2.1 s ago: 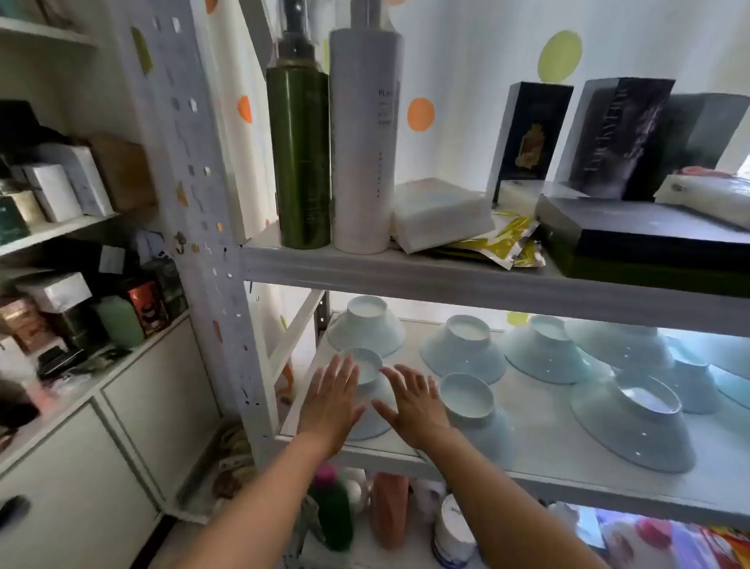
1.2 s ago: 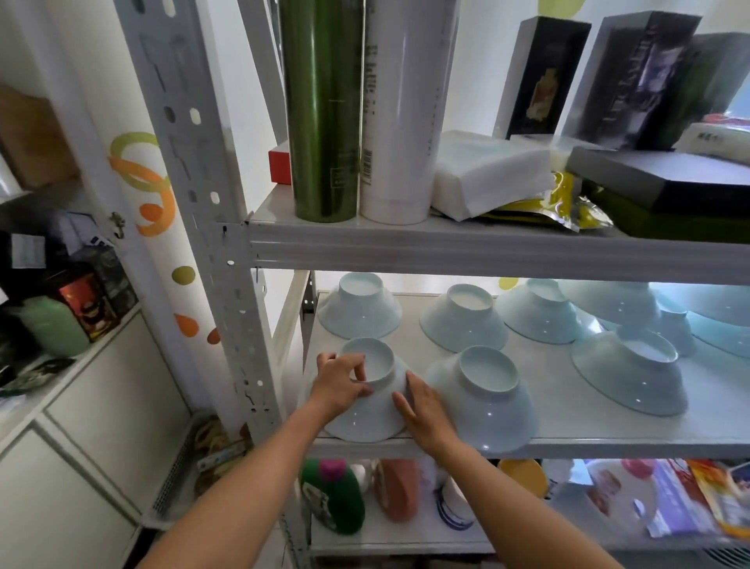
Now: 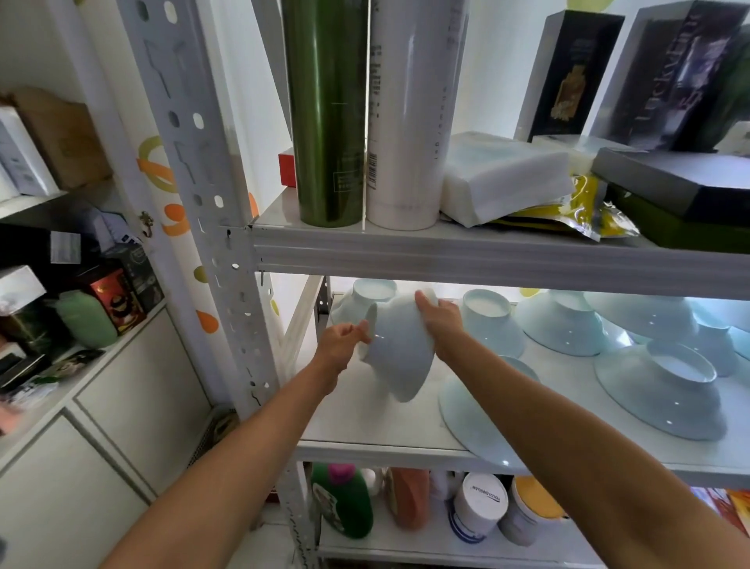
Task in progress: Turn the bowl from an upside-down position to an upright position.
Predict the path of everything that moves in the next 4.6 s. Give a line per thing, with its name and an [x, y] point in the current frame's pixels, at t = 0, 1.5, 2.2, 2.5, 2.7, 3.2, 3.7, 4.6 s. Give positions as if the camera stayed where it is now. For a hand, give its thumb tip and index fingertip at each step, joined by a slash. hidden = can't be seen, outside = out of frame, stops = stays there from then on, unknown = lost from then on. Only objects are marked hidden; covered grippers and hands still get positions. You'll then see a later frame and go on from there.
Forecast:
pale blue ceramic bowl: [401, 345] [387, 374] stops
pale blue ceramic bowl: [363, 302] [363, 302] [363, 302] [378, 302] [374, 307] [383, 303] [398, 298] [391, 305]
left hand: [368, 321]/[368, 337] [352, 311]/[343, 322] [374, 312]/[372, 294] [366, 318]/[370, 300] [370, 323]/[365, 305] [364, 305]/[368, 304] [379, 279]/[383, 284] [373, 316]/[356, 302]
right hand: [416, 291]/[417, 307] [408, 338]/[407, 326] [403, 323]/[404, 307] [398, 328]/[402, 315] [394, 333]/[402, 327] [394, 333]/[411, 322] [406, 302]/[410, 295] [396, 324]/[392, 326]

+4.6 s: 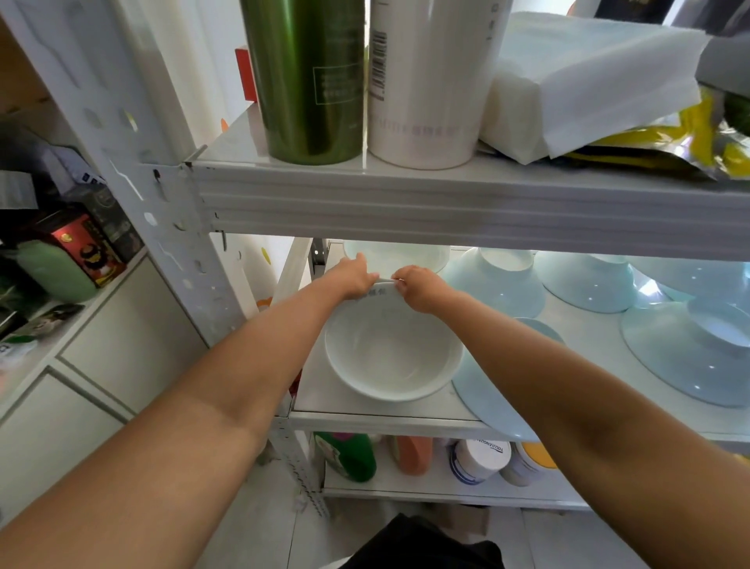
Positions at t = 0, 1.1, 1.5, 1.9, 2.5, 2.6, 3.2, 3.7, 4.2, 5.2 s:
pale blue ceramic bowl: [498, 387] [498, 387] [518, 381] [564, 389] [631, 379] [641, 365] [594, 373] [561, 371] [572, 370] [572, 370]
left hand: [375, 272]/[356, 255] [514, 324]/[511, 292] [561, 380]/[525, 378] [581, 393]/[569, 377] [633, 357]/[634, 355] [635, 331]/[627, 338] [526, 309]/[550, 332] [510, 281]/[492, 306] [508, 285]/[495, 293] [493, 270]/[500, 272]
right hand: [401, 281]/[397, 283] [546, 329]/[552, 303] [571, 382]/[551, 355] [618, 393]/[599, 367] [696, 336]/[649, 342] [721, 323]/[662, 331] [637, 340]/[624, 357] [597, 342]/[589, 356] [583, 323]/[576, 340] [520, 300]/[515, 290]

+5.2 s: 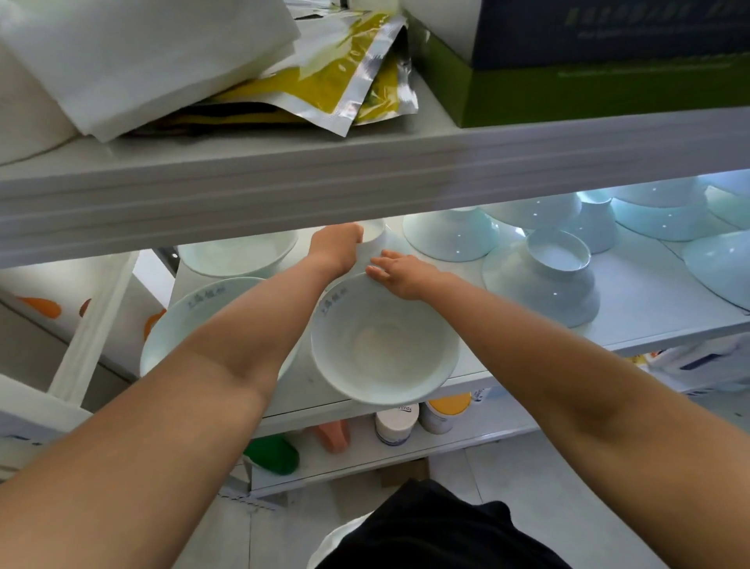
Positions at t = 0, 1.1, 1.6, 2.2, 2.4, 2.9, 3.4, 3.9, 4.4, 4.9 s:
pale blue ceramic bowl: [364, 244] [389, 236] [367, 242] stops
left hand: [343, 242]/[354, 241] [363, 215]/[365, 212] [316, 215]/[344, 255] [339, 252]/[340, 255] [344, 238]/[337, 243] [361, 240]/[335, 230] [462, 251]/[446, 224] [502, 199]/[510, 217] [513, 211]/[526, 208] [491, 196]/[500, 188]
right hand: [368, 268]/[372, 258] [402, 243]/[400, 229] [407, 241]/[387, 234] [408, 259]/[382, 255] [390, 257]/[372, 247] [401, 257]/[398, 231] [490, 268]/[490, 238] [556, 224]/[553, 196] [563, 217]/[558, 192] [543, 230]/[542, 191]

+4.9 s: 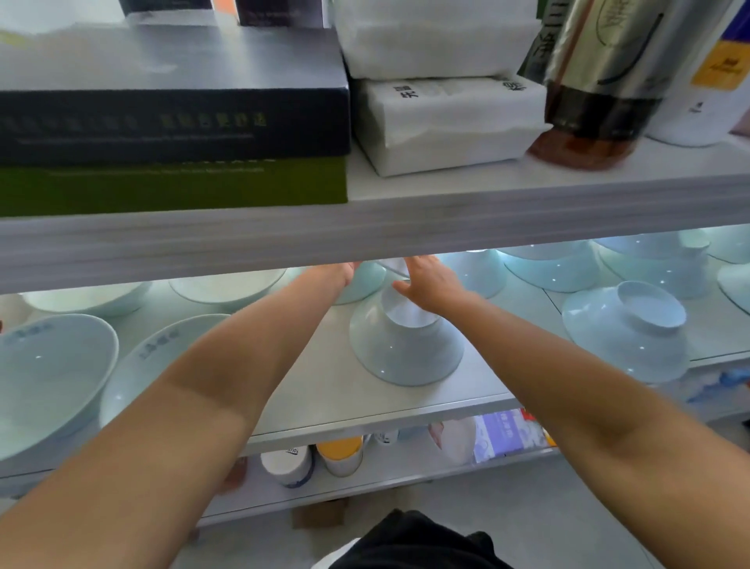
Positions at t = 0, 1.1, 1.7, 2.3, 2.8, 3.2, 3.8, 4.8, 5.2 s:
pale blue ceramic bowl: [393, 265] [467, 284] [552, 309] [564, 324] [545, 322] stops
pale blue ceramic bowl: [405, 336] [405, 336] [405, 336] [405, 336] [405, 336] [408, 336] [393, 342] stops
left hand: [347, 241]/[350, 235] [420, 247]/[440, 248] [526, 299]/[527, 299] [549, 351]/[567, 343] [514, 363]/[523, 342] [413, 334]/[403, 306] [395, 329]/[384, 321] [333, 297]/[347, 314] [331, 277]/[329, 269]
right hand: [395, 279]/[400, 239] [456, 338]/[499, 264] [500, 336]/[529, 319] [531, 370]/[532, 390] [515, 368]/[512, 394] [444, 318]/[442, 319] [436, 300]/[420, 304] [424, 301]/[425, 321] [397, 280]/[405, 287]

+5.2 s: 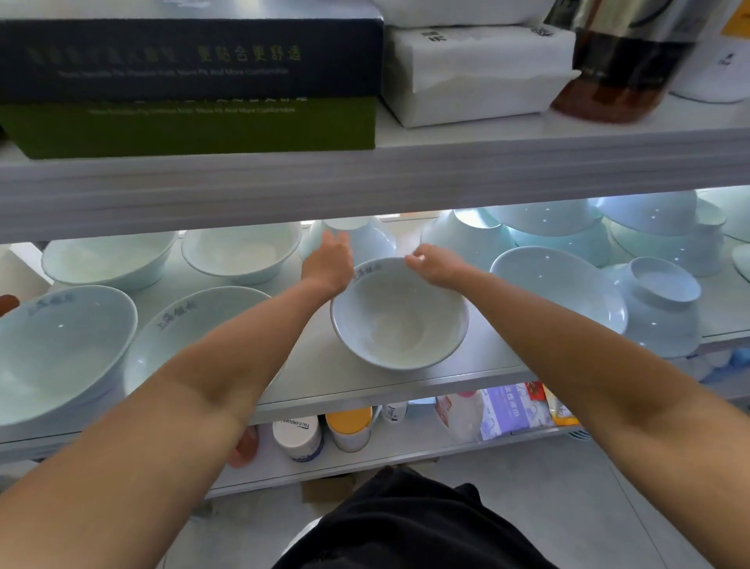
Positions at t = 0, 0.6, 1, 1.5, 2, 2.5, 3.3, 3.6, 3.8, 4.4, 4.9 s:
pale blue ceramic bowl: [354, 241] [358, 247] [359, 248] [368, 246] [373, 238] [350, 239] [366, 234] stops
left hand: [343, 252]/[341, 245] [336, 252]/[343, 238] [337, 240]/[345, 243] [349, 220]/[349, 224] [344, 224]/[345, 213] [329, 239]/[334, 237] [338, 253]/[327, 254] [362, 254]/[348, 231] [382, 250]/[368, 228] [515, 240]/[498, 215] [674, 283]/[653, 245]
right hand: [408, 254]/[416, 263] [375, 257]/[387, 266] [377, 257]/[384, 262] [396, 227]/[416, 230] [381, 222]/[379, 226] [381, 231]/[377, 244] [379, 253]/[390, 247] [390, 260]/[396, 241] [407, 255]/[414, 235] [549, 238]/[554, 219] [677, 285]/[671, 262]

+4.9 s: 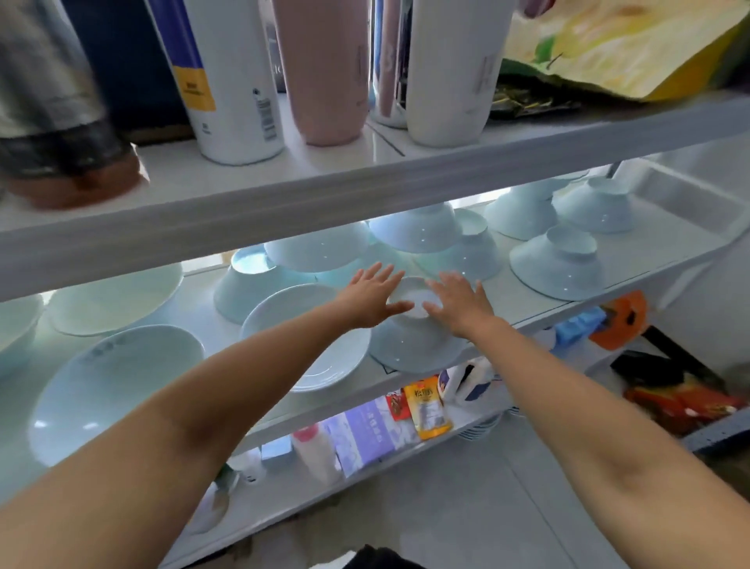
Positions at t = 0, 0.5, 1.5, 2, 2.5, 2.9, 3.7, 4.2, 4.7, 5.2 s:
pale blue ceramic bowl: [415, 328] [427, 323] [476, 286] [450, 304] stops
pale blue ceramic bowl: [415, 229] [415, 229] [415, 229] [415, 229] [415, 229] [415, 229] [421, 235] [483, 217] [535, 234] [510, 260]
left hand: [411, 302]/[401, 266] [440, 324]/[424, 268] [439, 264]/[454, 274] [389, 271]/[387, 287] [399, 256]/[398, 272] [391, 240]/[391, 257] [429, 240]/[424, 239] [478, 213]/[477, 206] [514, 241]/[519, 238] [503, 273]/[519, 260]
right hand: [426, 299]/[427, 277] [438, 285]/[435, 276] [484, 259]/[473, 275] [462, 271]/[459, 290] [464, 248]/[461, 273] [456, 231]/[458, 239] [448, 204]/[444, 206] [510, 182]/[499, 183] [561, 223]/[535, 235] [570, 235]/[537, 245]

